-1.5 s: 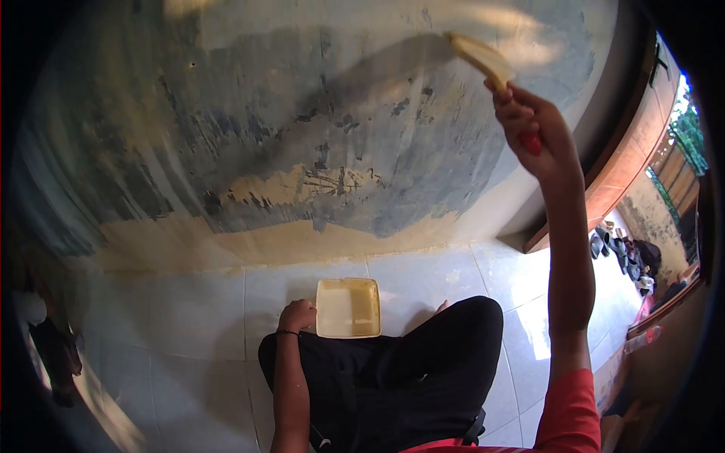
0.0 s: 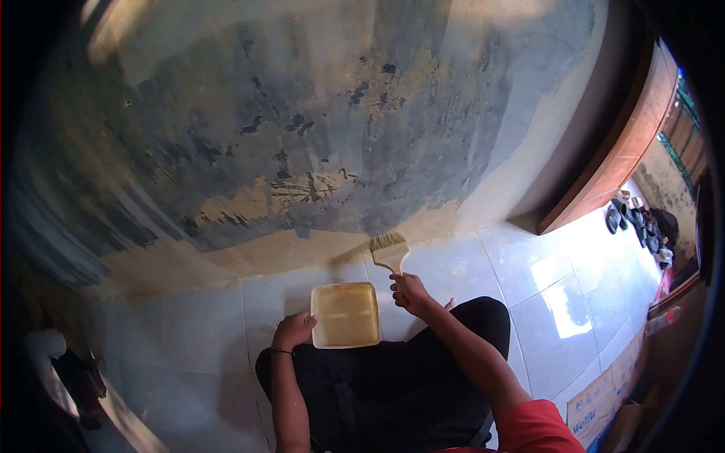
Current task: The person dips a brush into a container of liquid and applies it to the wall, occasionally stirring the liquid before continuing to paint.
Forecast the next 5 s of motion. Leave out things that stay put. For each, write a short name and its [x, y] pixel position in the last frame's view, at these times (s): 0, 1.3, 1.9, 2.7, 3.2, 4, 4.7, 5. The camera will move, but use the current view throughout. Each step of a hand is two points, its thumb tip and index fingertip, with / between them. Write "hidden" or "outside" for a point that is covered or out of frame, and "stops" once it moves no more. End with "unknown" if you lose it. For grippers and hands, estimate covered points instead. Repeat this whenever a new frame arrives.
wide paint brush: [392, 258] [500, 21] [496, 9] [448, 161] [417, 207] outside [374, 150] [382, 235]
right hand: [395, 273]/[390, 277] [517, 55]/[491, 52] [509, 43]/[483, 41] [457, 191]/[441, 193] [422, 237]/[414, 240] [385, 13]/[365, 20] [386, 186]/[372, 189] [389, 260]/[384, 264]

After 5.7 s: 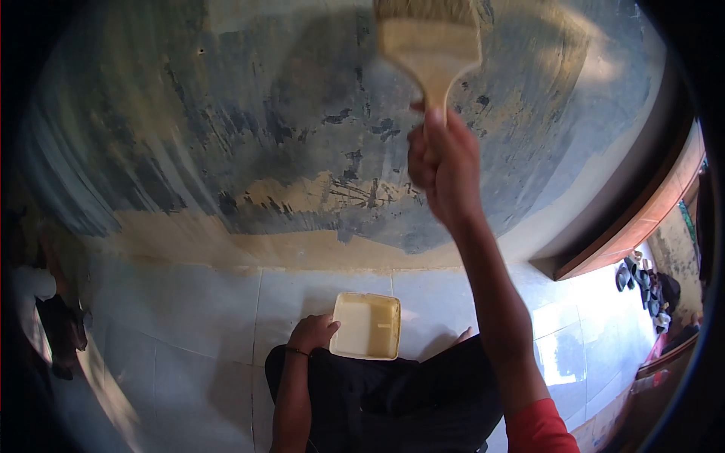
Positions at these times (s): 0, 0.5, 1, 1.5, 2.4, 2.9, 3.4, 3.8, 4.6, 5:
wide paint brush: [433, 59] [403, 219] [381, 285] [424, 259] [561, 147] [519, 206] [501, 237] [490, 257] [509, 261] [583, 182]
left hand: [339, 324]/[330, 325] [339, 324]/[331, 325] [339, 322]/[331, 323] [338, 324]/[333, 321] [338, 310]/[331, 310] [339, 309]/[332, 309] [339, 311]/[332, 312] [333, 311]/[323, 319] [333, 321]/[325, 307] [338, 320]/[326, 303]
right hand: [433, 112]/[409, 115] [410, 250]/[400, 254] [391, 307]/[394, 307] [435, 282]/[439, 280] [563, 180]/[544, 171] [520, 232]/[506, 230] [505, 259]/[494, 262] [495, 276]/[488, 282] [511, 284]/[516, 285] [573, 215]/[578, 218]

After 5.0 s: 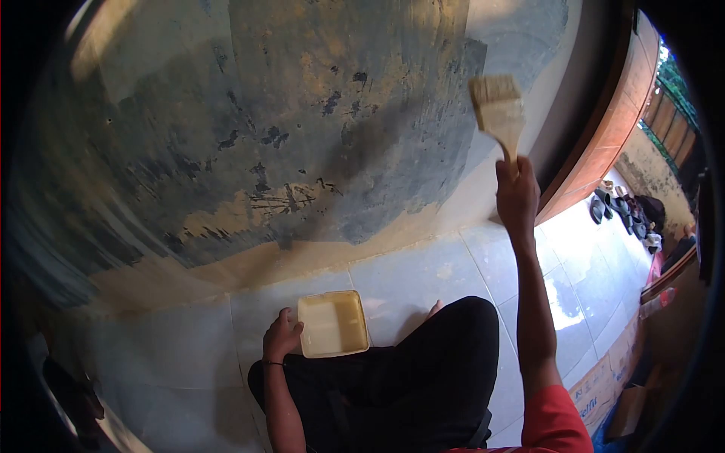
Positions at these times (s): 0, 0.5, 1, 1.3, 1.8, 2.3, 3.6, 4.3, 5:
wide paint brush: [503, 125] [491, 33] [491, 22] [488, 40] [472, 109] [452, 181] [433, 251] [429, 254] [438, 235]
right hand: [500, 162]/[508, 164] [484, 63]/[491, 73] [479, 45]/[488, 61] [479, 67]/[488, 77] [464, 141]/[475, 144] [449, 207]/[458, 208] [439, 264]/[445, 270] [433, 266]/[442, 276] [441, 251]/[450, 255]

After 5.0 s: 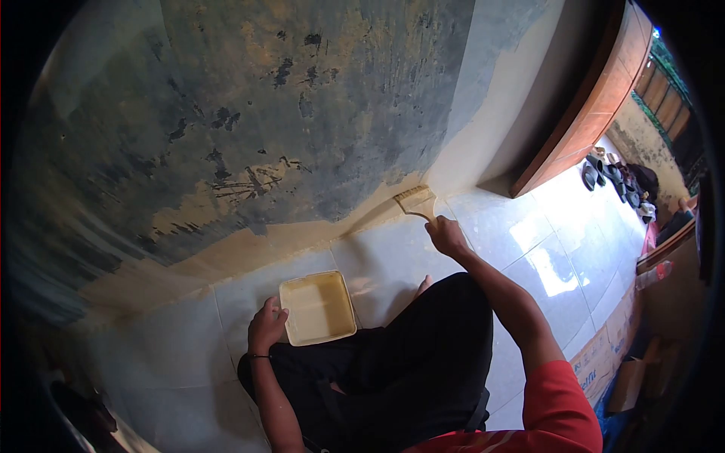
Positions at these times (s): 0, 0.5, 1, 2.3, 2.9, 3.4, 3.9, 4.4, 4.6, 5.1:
wide paint brush: [421, 206] [434, 161] [405, 200] [424, 198] outside [478, 37] [448, 146] [436, 194] [433, 204] [427, 221]
left hand: [286, 312]/[273, 299] [287, 313]/[273, 299] [291, 312]/[282, 305] [291, 315]/[282, 307] [292, 317]/[284, 310] [293, 318]/[285, 310] stops
right hand: [426, 224]/[436, 227] [429, 194]/[437, 197] [410, 227]/[421, 225] [436, 216]/[431, 226] [508, 30]/[486, 27] [490, 71]/[472, 74] [458, 172]/[447, 178] [448, 210]/[441, 218] [444, 220]/[439, 227] [438, 232]/[433, 240]

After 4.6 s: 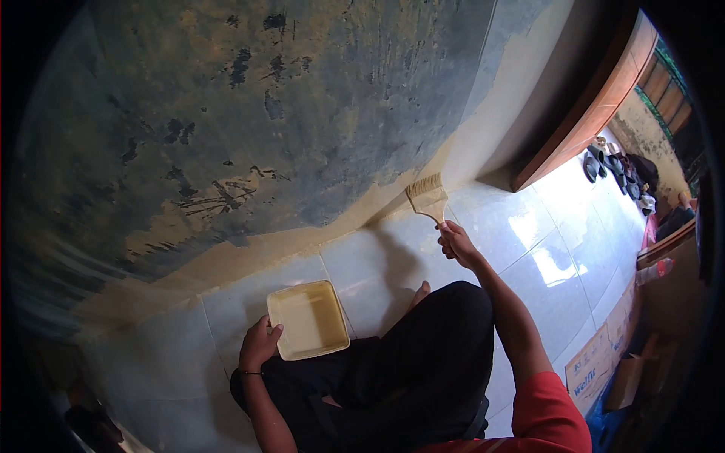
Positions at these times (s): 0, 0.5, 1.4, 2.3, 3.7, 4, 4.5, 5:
wide paint brush: [431, 204] [423, 221] [428, 221] outside outside [505, 37] [477, 115] [456, 165]
right hand: [443, 222]/[437, 229] [436, 233]/[430, 241] [438, 231]/[437, 240] [535, 3]/[511, 3] [527, 35]/[506, 37] [517, 71]/[497, 75] [489, 144]/[475, 153] [468, 188]/[459, 199]

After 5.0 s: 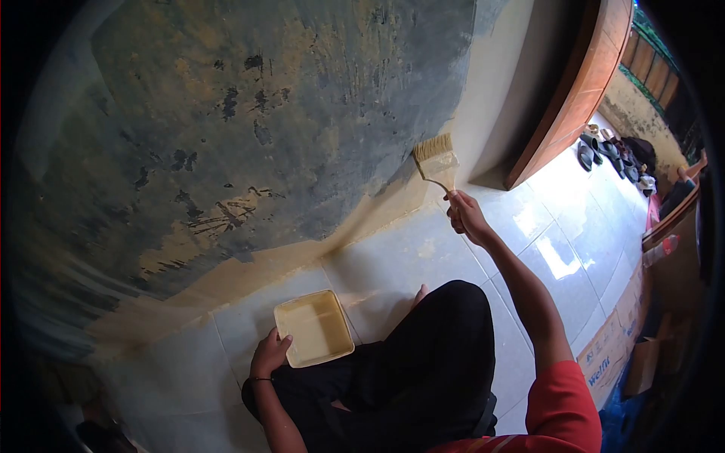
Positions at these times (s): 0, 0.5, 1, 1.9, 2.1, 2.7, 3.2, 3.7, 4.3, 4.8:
wide paint brush: [439, 170] [434, 199] [429, 214] [434, 222] [450, 203] outside outside outside [488, 19] [478, 78]
right hand: [453, 190]/[446, 201] [446, 214]/[440, 225] [439, 228]/[436, 238] [445, 233]/[445, 242] [463, 218]/[462, 228] [518, 27]/[502, 34] outside/[490, 4] [508, 5]/[491, 12] [504, 50]/[489, 58] [492, 107]/[479, 115]

